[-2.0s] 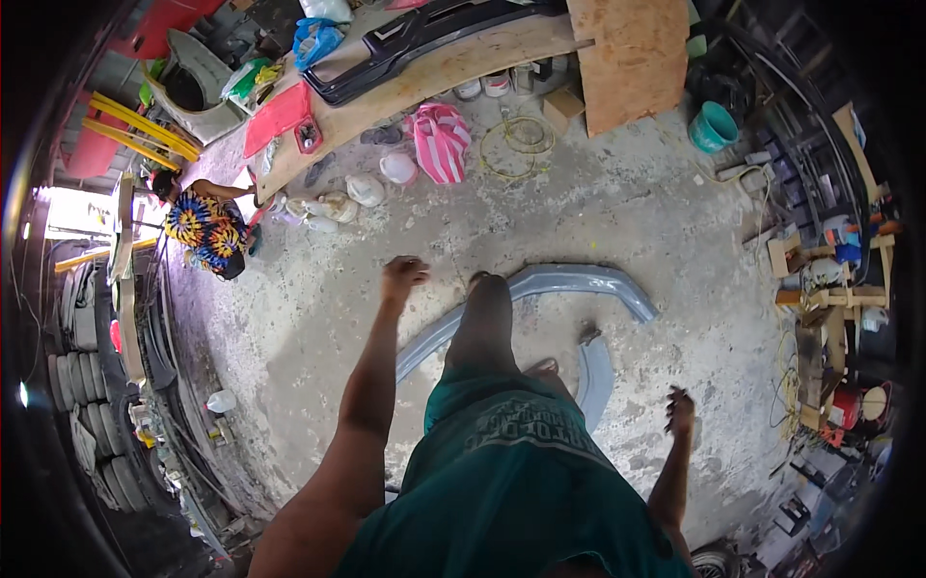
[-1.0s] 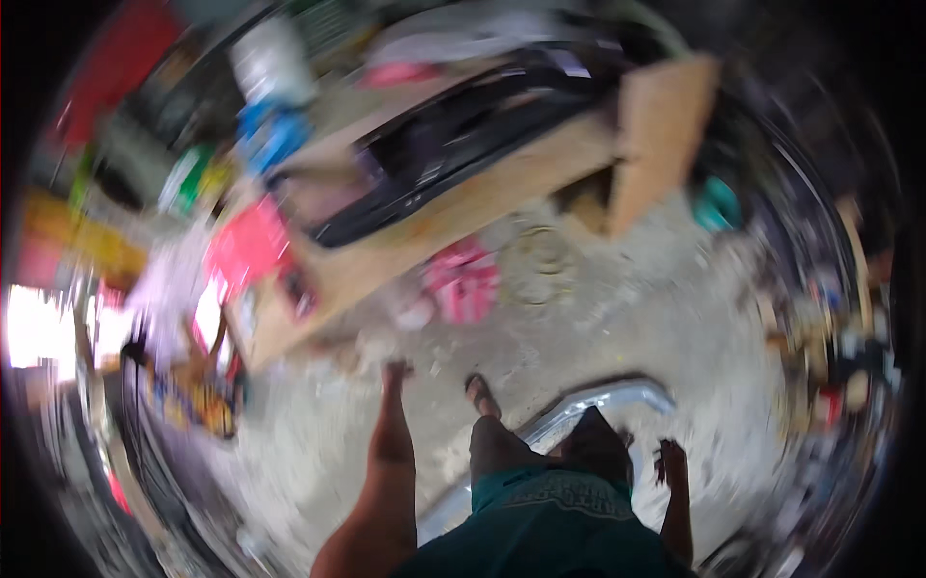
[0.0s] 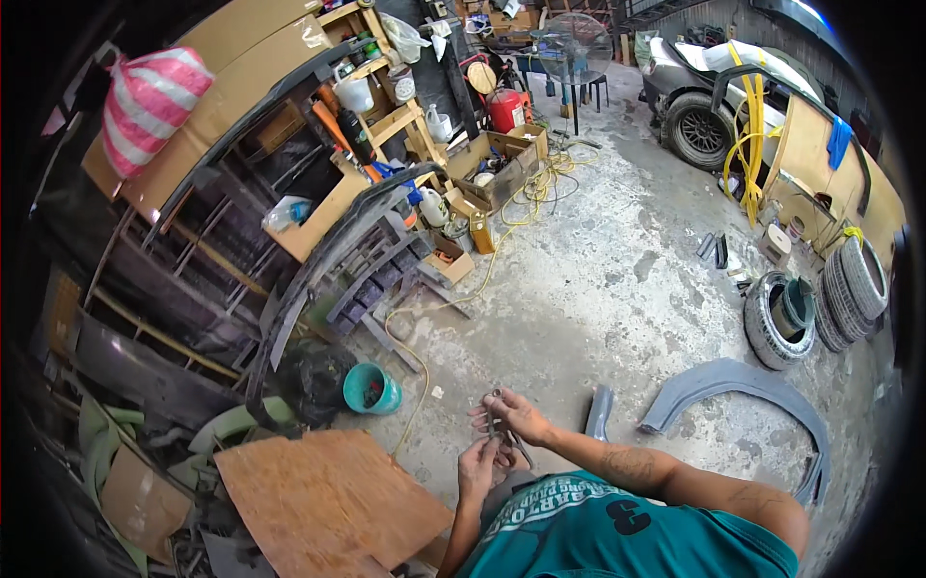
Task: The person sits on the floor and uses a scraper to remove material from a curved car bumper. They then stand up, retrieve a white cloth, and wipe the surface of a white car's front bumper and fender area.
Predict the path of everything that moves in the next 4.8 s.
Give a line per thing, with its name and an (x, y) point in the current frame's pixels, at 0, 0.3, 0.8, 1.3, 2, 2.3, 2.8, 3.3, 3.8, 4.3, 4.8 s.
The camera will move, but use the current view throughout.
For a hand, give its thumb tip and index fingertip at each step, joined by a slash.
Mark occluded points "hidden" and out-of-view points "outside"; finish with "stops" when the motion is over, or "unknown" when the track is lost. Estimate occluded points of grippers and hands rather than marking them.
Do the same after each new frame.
small silver wrench: (489, 422) (472, 308) (487, 204) (411, 100) (372, 78) (371, 82) (372, 82) (372, 82) (372, 82) (372, 82) hidden
silver open-end wrench: (518, 444) (535, 277) (532, 53) hidden hidden hidden hidden (477, 85) (440, 81) (404, 79) (372, 80)
left hand: (497, 443)/(504, 446) (465, 329)/(470, 337) (480, 221)/(483, 228) (416, 108)/(418, 112) (378, 82)/(377, 85) (375, 86)/(375, 88) (442, 94)/(445, 96) (475, 82)/(474, 80) (483, 110)/(482, 111) (426, 87)/(429, 88) (372, 78)/(375, 81)
right hand: (490, 399)/(483, 404) (516, 269)/(517, 272) (504, 61)/(493, 59) (565, 163)/(571, 169) (588, 141)/(588, 149) (576, 134)/(576, 142) (513, 106)/(512, 109) (477, 87)/(473, 91) (492, 87)/(491, 95) (492, 103)/(491, 109) (577, 169)/(580, 175)

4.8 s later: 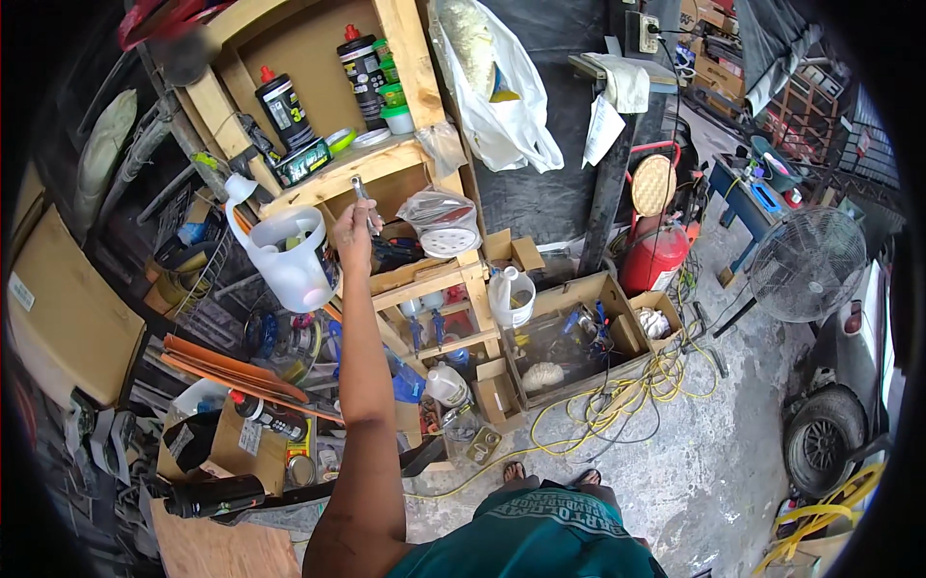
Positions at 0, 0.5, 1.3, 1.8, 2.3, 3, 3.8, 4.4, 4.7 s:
left hand: (363, 201)/(376, 206) (368, 214)/(379, 219) (516, 475)/(515, 474) (576, 493)/(572, 492) outside outside unknown
right hand: (623, 537)/(619, 542) (632, 515)/(629, 515) outside outside outside outside outside unknown

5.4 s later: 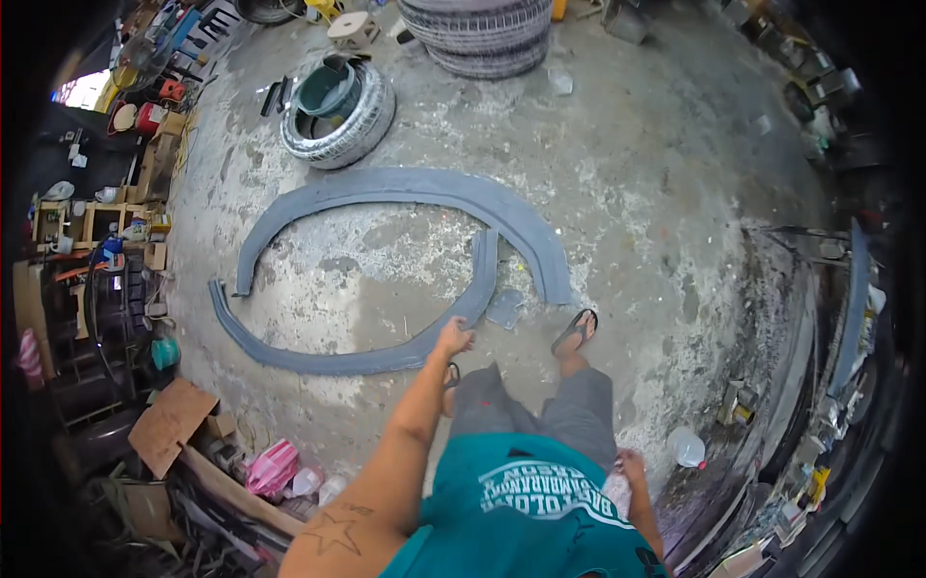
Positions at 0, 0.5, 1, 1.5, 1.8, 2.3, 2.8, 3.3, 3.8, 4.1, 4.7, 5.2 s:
wide gray curved fender flare: (402, 184) (456, 189) (433, 173) (393, 136) (403, 142) (444, 123) (450, 124) (459, 145) (389, 187) stops
left hand: (474, 330)/(466, 321) (535, 291)/(518, 288) (546, 252)/(537, 264) (546, 236)/(542, 250) (616, 194)/(611, 210) (640, 114)/(638, 123) (654, 126)/(654, 136) (559, 258)/(565, 264) (626, 330)/(631, 333) (633, 306)/(640, 304) (479, 320)/(489, 320) (380, 353)/(388, 350)
right hand: (620, 450)/(615, 453) (619, 378)/(618, 377) (631, 348)/(629, 349) (601, 212)/(596, 234) (637, 185)/(629, 193) (659, 91)/(661, 97) (668, 125)/(674, 137) (662, 142)/(667, 147) (656, 136)/(658, 141) (638, 107)/(642, 112) (500, 121)/(504, 122) (288, 200)/(297, 201)

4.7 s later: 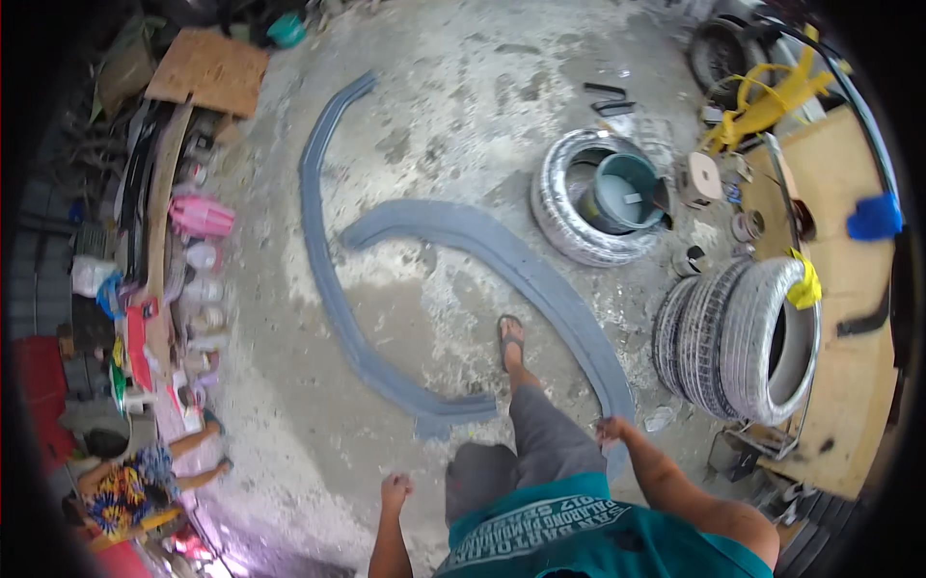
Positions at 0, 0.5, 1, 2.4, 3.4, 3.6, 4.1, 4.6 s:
wide gray curved fender flare: (528, 270) (528, 270) (528, 270) (379, 176) (337, 160) stops
left hand: (405, 473)/(407, 479) (345, 387)/(351, 390) (338, 238)/(338, 250) (299, 208)/(298, 205) (318, 177)/(315, 171) (321, 173)/(317, 166) (322, 166)/(316, 166) (326, 163)/(339, 163)
right hand: (594, 435)/(594, 435) (486, 238)/(487, 246) (374, 282)/(380, 287) (339, 188)/(348, 189) (315, 152)/(327, 171) (339, 161)/(340, 172) (341, 162)/(341, 171) (326, 128)/(330, 126)

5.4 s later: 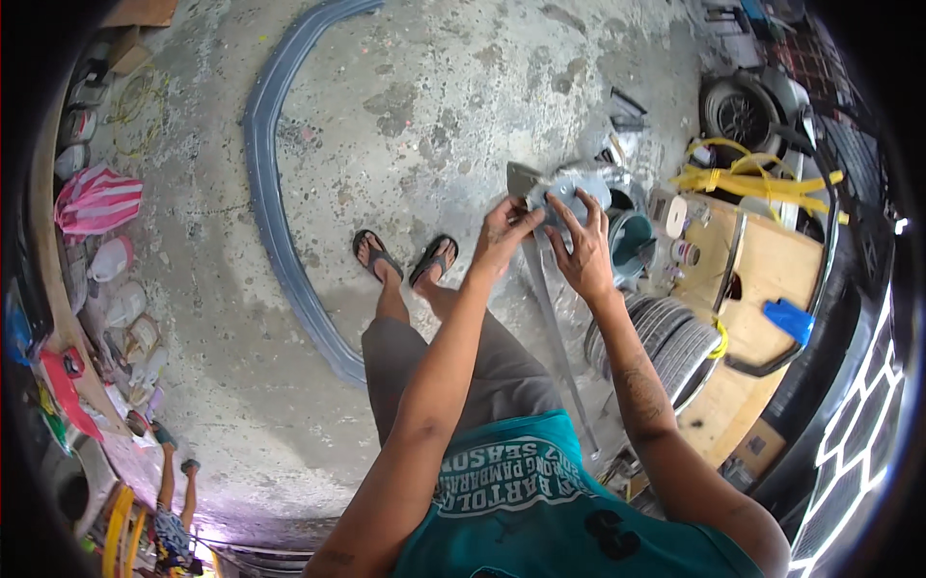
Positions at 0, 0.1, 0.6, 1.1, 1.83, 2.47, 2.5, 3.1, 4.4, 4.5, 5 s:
wide gray curved fender flare: (535, 267) (537, 259) (562, 161) (571, 140) (585, 137) (592, 138) (591, 138) (578, 142) (567, 152) stops
left hand: (539, 213)/(537, 208) (555, 208)/(550, 206) (562, 170)/(568, 168) (572, 156)/(574, 150) (598, 157)/(601, 153) (605, 153)/(614, 156) stops
right hand: (553, 230)/(555, 198) (568, 222)/(571, 186) (585, 175)/(588, 145) (595, 144)/(595, 116) (616, 146)/(618, 122) (626, 153)/(621, 127) (625, 154)/(620, 128) (627, 158)/(624, 131) (619, 152)/(612, 128) stops

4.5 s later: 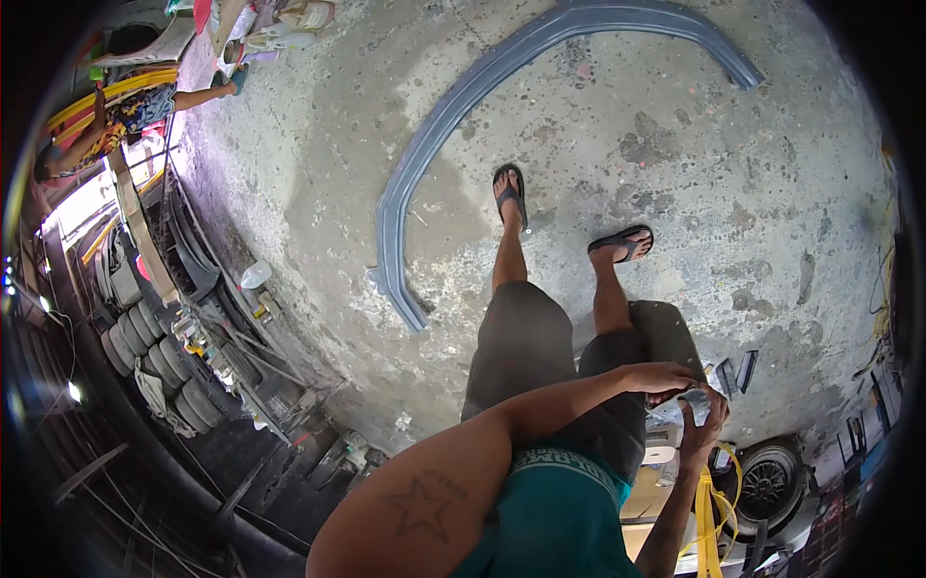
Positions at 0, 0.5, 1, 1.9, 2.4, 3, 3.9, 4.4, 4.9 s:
wide gray curved fender flare: (670, 348) (673, 348) (676, 349) (677, 351) (679, 352) (679, 347) (667, 369) stops
left hand: (686, 385)/(689, 395) (686, 391)/(686, 397) (686, 385)/(683, 394) (676, 381)/(682, 388) (678, 385)/(678, 391) (684, 385)/(689, 385) (660, 352)/(665, 353) (669, 352)/(667, 363) (669, 352)/(661, 362)
right hand: (684, 404)/(706, 388) (684, 405)/(706, 391) (679, 407)/(702, 391) (677, 406)/(699, 390) (675, 403)/(698, 388) (679, 405)/(701, 391) (665, 383)/(686, 366) (659, 373)/(682, 356) (657, 375)/(680, 358)

